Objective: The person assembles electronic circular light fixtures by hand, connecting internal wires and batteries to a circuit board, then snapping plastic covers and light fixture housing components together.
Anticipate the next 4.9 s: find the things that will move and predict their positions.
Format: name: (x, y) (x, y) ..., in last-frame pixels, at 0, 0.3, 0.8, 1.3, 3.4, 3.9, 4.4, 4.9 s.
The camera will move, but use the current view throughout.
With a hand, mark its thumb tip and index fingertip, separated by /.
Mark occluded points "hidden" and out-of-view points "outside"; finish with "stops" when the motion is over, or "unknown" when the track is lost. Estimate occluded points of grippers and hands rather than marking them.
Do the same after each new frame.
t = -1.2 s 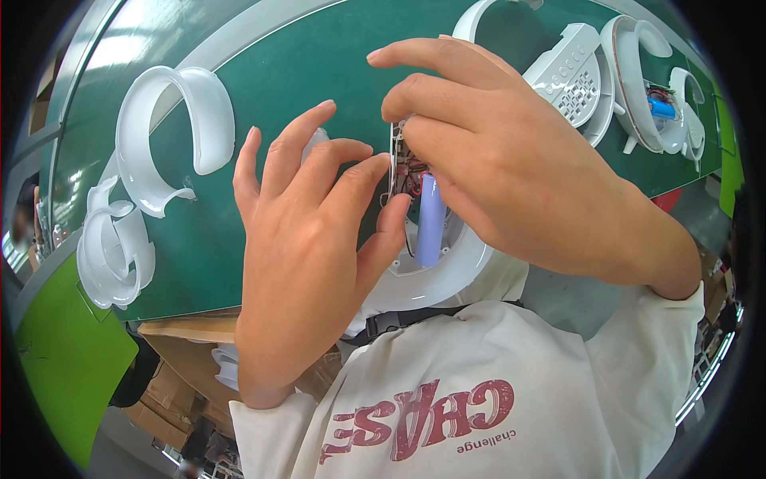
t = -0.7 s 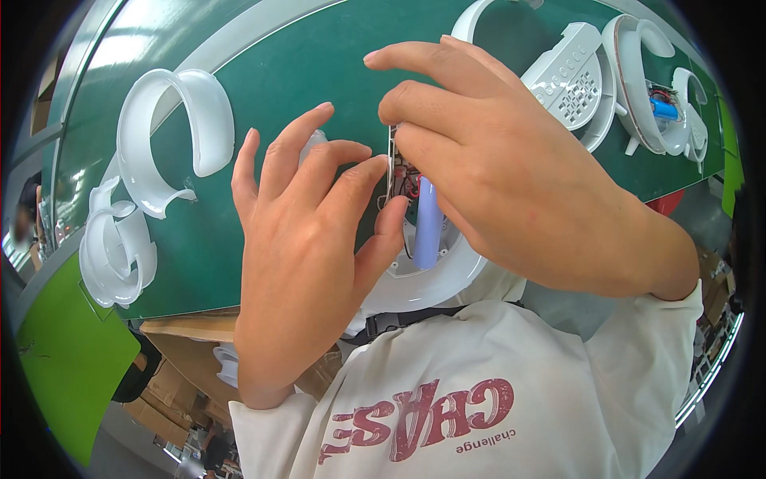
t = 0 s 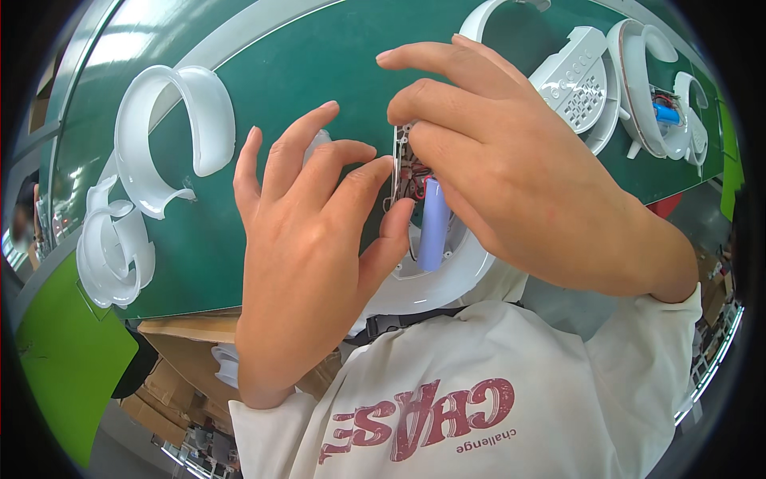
white circular lamp housing with purple battery and circuit board: (424, 248) (428, 246) (433, 238) (435, 225) (404, 221) (406, 216) (394, 220) (391, 205)
left hand: (376, 207)/(379, 174) (375, 206)/(382, 158) (378, 203)/(390, 156) (394, 209)/(390, 152) (368, 182)/(371, 142) (370, 183)/(372, 133) (379, 162)/(364, 146) (375, 217)/(322, 137)
right hand: (456, 172)/(444, 162) (454, 178)/(445, 168) (456, 189)/(449, 170) (458, 185)/(457, 171) (443, 165)/(434, 167) (429, 167)/(419, 158) (403, 174)/(418, 164) (477, 182)/(483, 166)

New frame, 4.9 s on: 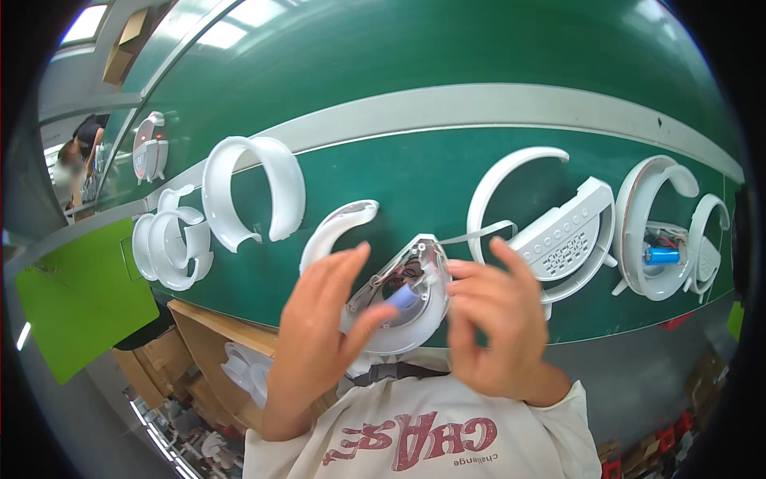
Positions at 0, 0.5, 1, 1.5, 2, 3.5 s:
white circular lamp housing with purple battery and circuit board: (397, 302) (388, 322) (389, 327) (392, 298) (390, 299) (392, 290)
left hand: (386, 304)/(362, 245) (401, 333)/(380, 285) (373, 325)/(381, 300) (389, 332)/(395, 316) (381, 327)/(402, 277) (390, 334)/(388, 328)
right hand: (454, 305)/(452, 303) (423, 302)/(401, 277) (432, 323)/(424, 308) (428, 335)/(421, 327) (426, 347)/(422, 338) (421, 339)/(423, 330)

